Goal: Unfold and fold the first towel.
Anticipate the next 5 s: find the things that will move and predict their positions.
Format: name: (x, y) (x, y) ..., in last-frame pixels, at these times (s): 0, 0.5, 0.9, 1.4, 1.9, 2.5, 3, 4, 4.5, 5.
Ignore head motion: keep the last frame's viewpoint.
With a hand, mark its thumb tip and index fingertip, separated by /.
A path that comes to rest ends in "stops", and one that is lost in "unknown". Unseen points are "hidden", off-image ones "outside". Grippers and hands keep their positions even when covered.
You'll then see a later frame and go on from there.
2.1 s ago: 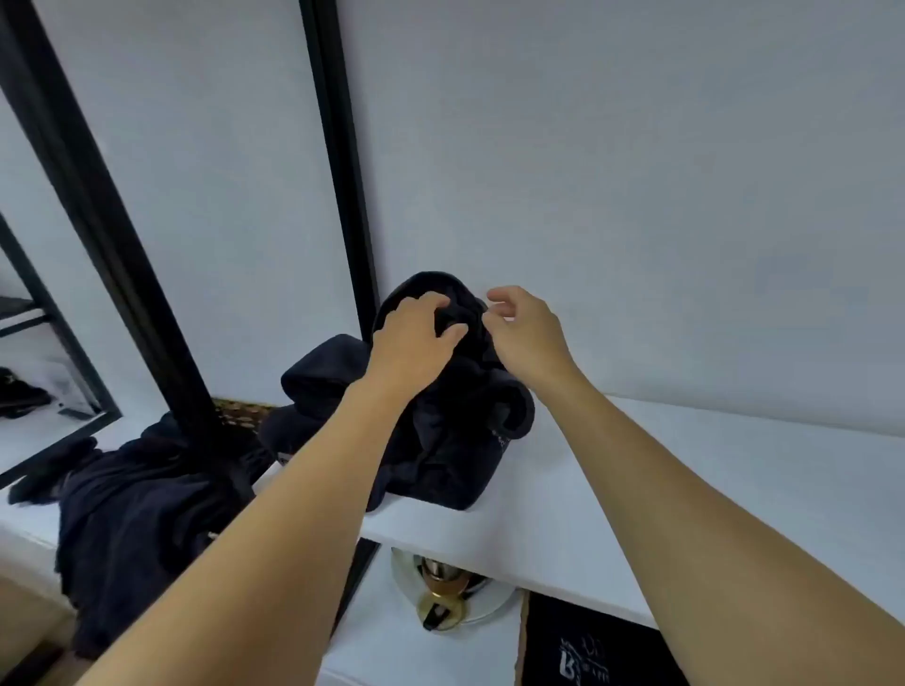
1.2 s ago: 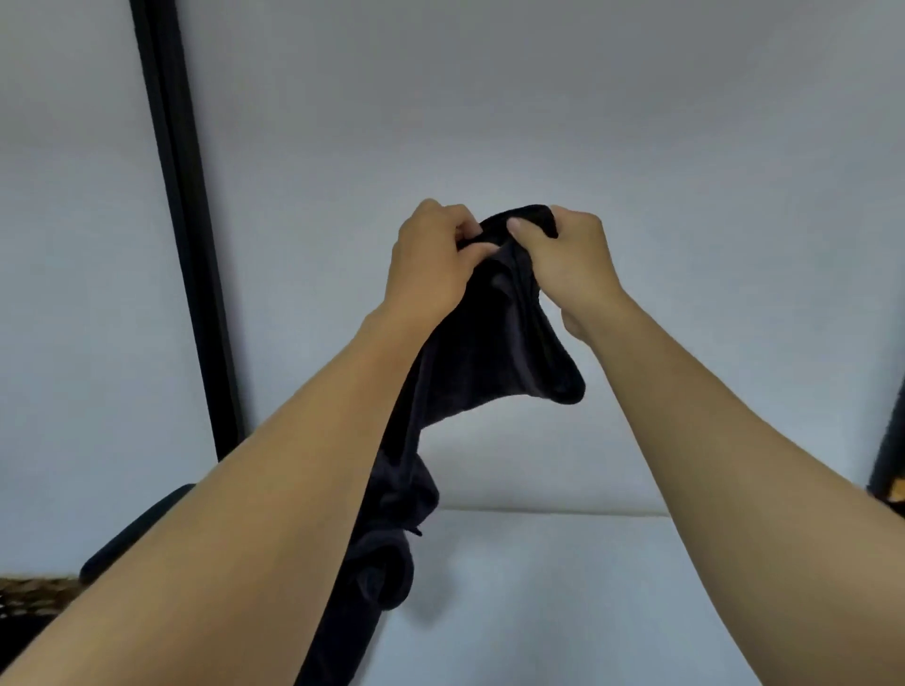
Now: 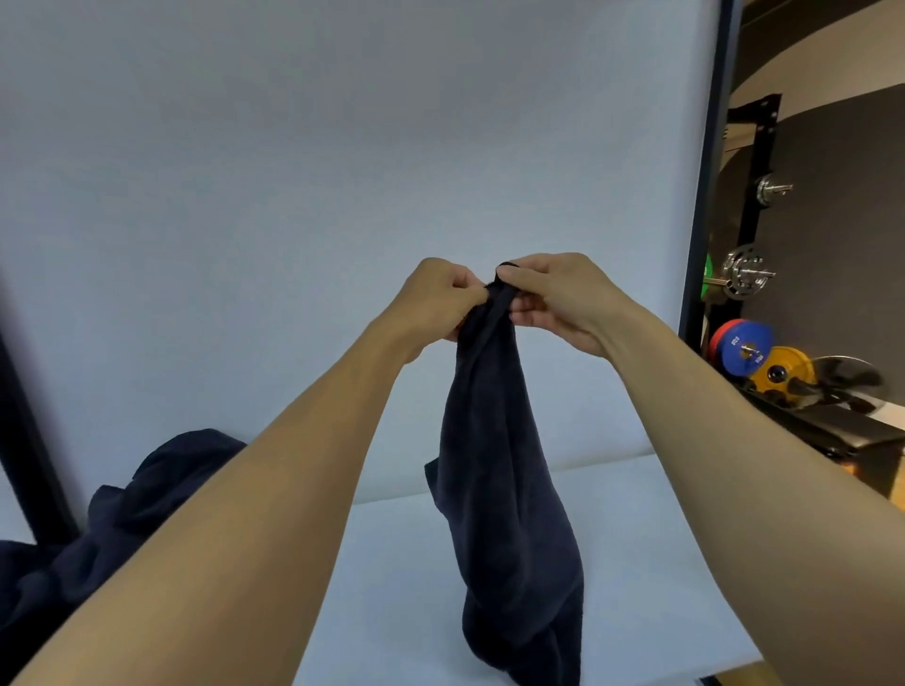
dark navy towel with white logo: (506, 495) (440, 472) (446, 483) (443, 451) (424, 462) (400, 482) (418, 509) (416, 326) (416, 634) (427, 550)
left hand: (476, 292)/(485, 307) (344, 297)/(335, 300) (304, 257)/(301, 265) (387, 237)/(395, 249) (352, 227)/(361, 237) (270, 282)/(276, 287) (279, 348)/(277, 358) (126, 43)/(140, 44) (207, 500)/(190, 521) (306, 449)/(300, 453)
right hand: (499, 273)/(492, 282) (633, 293)/(627, 303) (647, 357)/(644, 369) (497, 328)/(467, 334) (440, 368)/(442, 370) (500, 355)/(497, 356) (500, 395)/(514, 398) (560, 154)/(592, 106) (603, 464)/(614, 499) (506, 431)/(511, 419)

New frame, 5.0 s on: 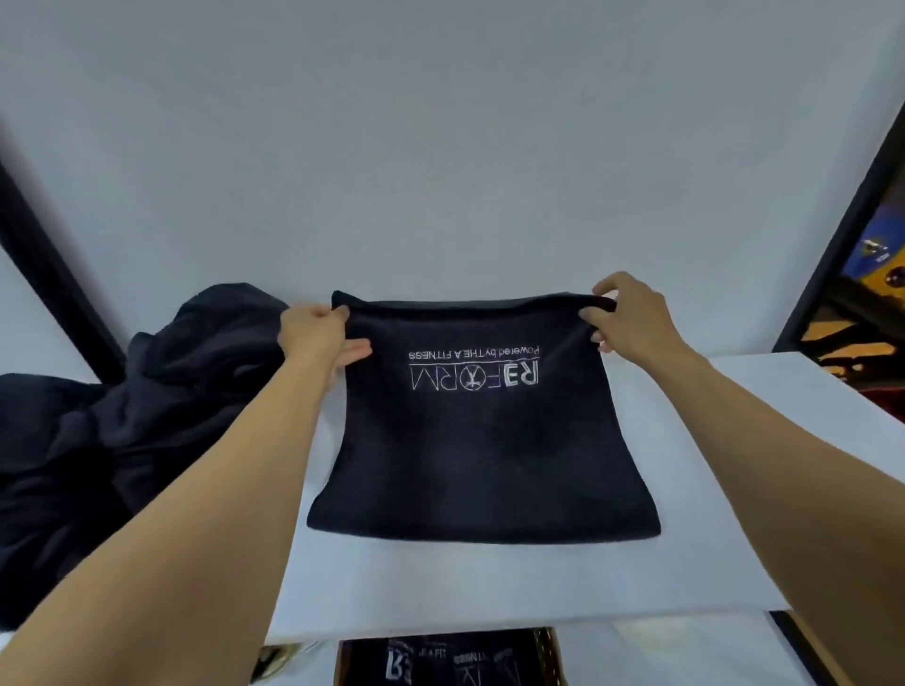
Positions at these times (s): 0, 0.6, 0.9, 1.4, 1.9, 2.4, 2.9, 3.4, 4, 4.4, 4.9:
dark navy towel with white logo: (481, 431) (469, 455) (468, 487) (467, 540) (473, 437) (472, 440) (530, 463) (531, 493) (546, 489) (542, 469) (535, 454)
left hand: (346, 311)/(340, 315) (395, 558)/(398, 488) (317, 552)/(339, 546) (281, 523)/(315, 533) (338, 377)/(359, 375) (424, 425)/(395, 394) (418, 417)/(444, 389) (499, 669)/(503, 582) (481, 527)/(480, 526) (486, 489)/(480, 477) (501, 541)/(500, 491)
right hand: (588, 309)/(595, 294) (539, 546)/(528, 493) (626, 550)/(599, 543) (676, 530)/(629, 516) (559, 364)/(552, 365) (509, 384)/(511, 374) (601, 483)/(620, 483) (627, 558)/(610, 541) (646, 534)/(681, 571) (653, 510)/(627, 503) (599, 506)/(588, 505)

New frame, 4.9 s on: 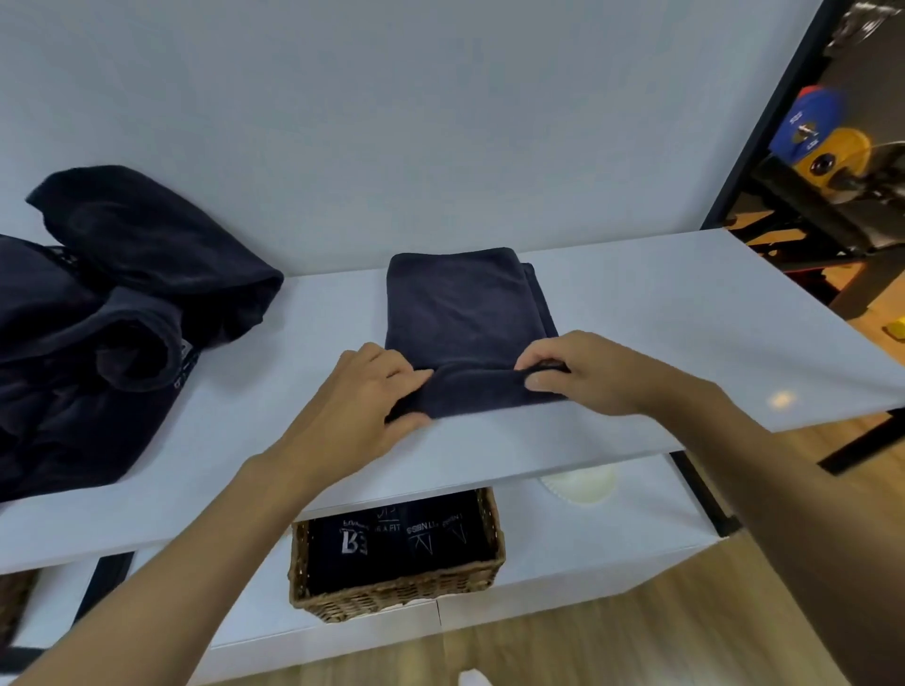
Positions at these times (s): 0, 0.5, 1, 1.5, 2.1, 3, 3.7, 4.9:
dark navy towel with white logo: (464, 337) (456, 312) (460, 305) (460, 308) (459, 314) (453, 270) (631, 204) (652, 214)
left hand: (432, 421)/(430, 375) (416, 332)/(419, 338) (430, 343)/(437, 334) (440, 372)/(448, 320) (453, 320)/(443, 310) (448, 321)/(441, 264) (620, 225)/(619, 207) (645, 268)/(644, 259)
right hand: (527, 380)/(516, 381) (519, 373)/(512, 342) (511, 334)/(504, 335) (508, 344)/(492, 324) (499, 354)/(494, 316) (463, 307)/(469, 273) (630, 233)/(651, 233) (648, 259)/(660, 224)

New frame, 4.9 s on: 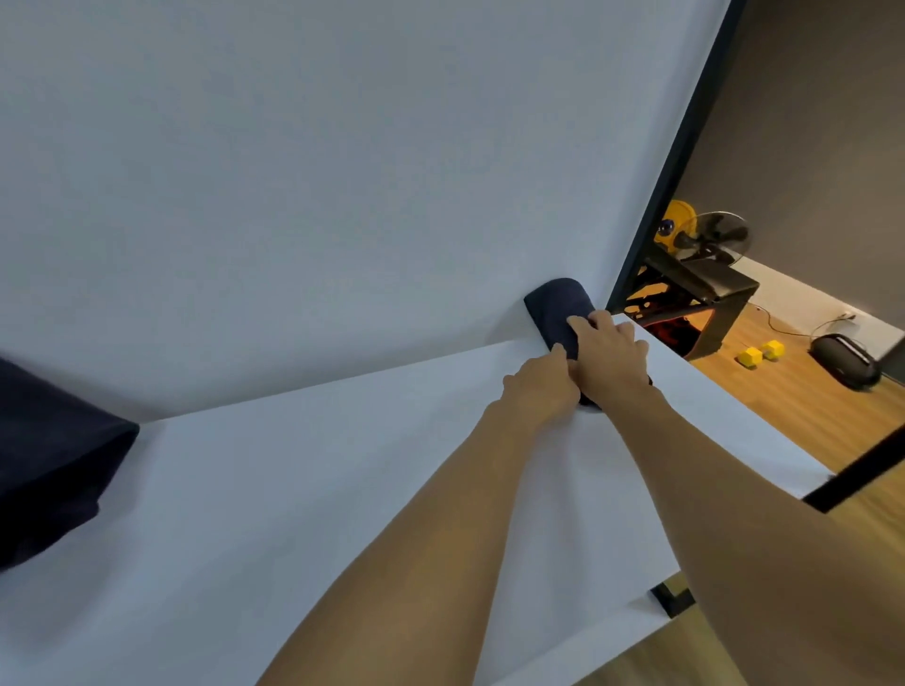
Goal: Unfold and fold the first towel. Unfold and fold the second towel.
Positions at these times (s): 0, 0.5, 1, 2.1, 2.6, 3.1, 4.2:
dark navy towel with white logo: (54, 453) (54, 453) (54, 453) (319, 346) (276, 369) (322, 367) (321, 375)
left hand: (570, 376)/(565, 362) (574, 376)/(572, 353) (267, 392)/(279, 370) outside/(96, 8) outside (199, 3)/(176, 45) (80, 108)/(93, 72)
right hand: (567, 358)/(572, 322) (572, 346)/(586, 311) (278, 383)/(254, 338) (142, 10)/(160, 94) (232, 68)/(282, 106) (306, 27)/(312, 16) (313, 149)/(304, 188)

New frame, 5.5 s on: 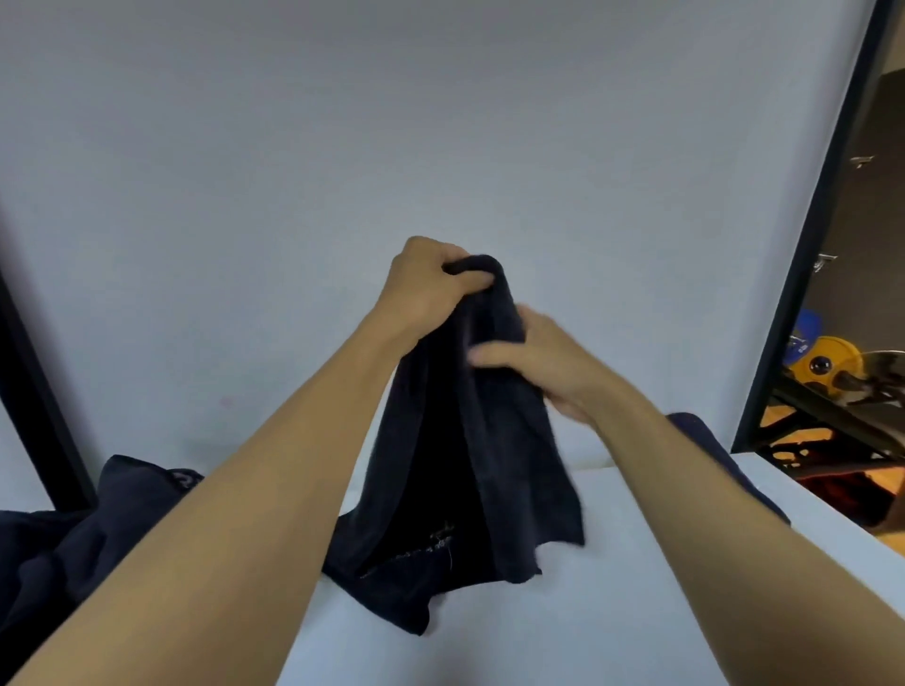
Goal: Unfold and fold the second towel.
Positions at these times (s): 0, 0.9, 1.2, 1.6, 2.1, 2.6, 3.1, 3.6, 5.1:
dark navy towel with white logo: (460, 453) (441, 321) (460, 248) (461, 251) (494, 385) (458, 555) (444, 599) (431, 598) (438, 587)
left hand: (487, 277)/(484, 287) (322, 141)/(316, 140) outside outside (109, 49)/outside (271, 380)/(255, 390) (341, 468)/(324, 463) outside/(376, 618) (348, 512)/(347, 490)
right hand: (469, 358)/(469, 329) (600, 122)/(589, 117) outside outside/(683, 14) outside (629, 343)/(629, 357) (511, 453)/(510, 432) (521, 627)/(515, 614) (510, 500)/(507, 485)

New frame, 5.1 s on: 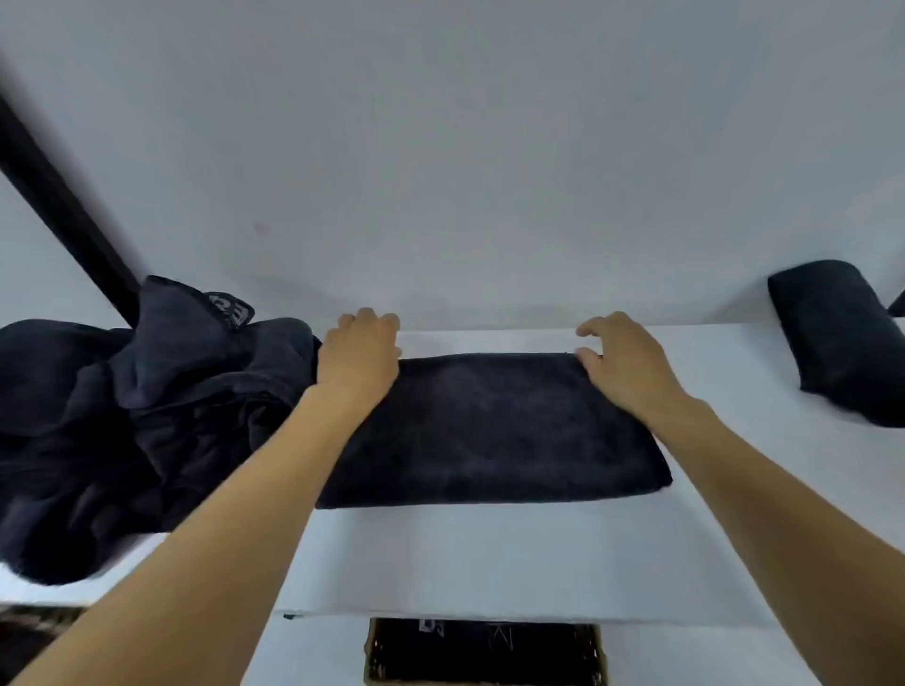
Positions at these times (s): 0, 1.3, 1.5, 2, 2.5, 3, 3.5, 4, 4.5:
dark navy towel with white logo: (488, 429) (538, 461) (534, 463) (525, 473) (533, 468) (532, 444) (528, 437) (528, 434) (530, 426)
left hand: (394, 349)/(393, 328) (504, 656)/(521, 510) (471, 650)/(496, 550) (462, 619)/(480, 589) (441, 533)/(474, 522) (468, 430)/(479, 446) (469, 419)/(477, 430) (461, 419)/(471, 433) (511, 519)/(494, 480)
right hand: (576, 351)/(575, 335) (616, 476)/(641, 500) (605, 481)/(621, 469) (549, 685)/(542, 560) (616, 591)/(588, 564) (609, 483)/(607, 452) (606, 547)/(617, 541) (603, 496)/(615, 505) (587, 462)/(586, 475)

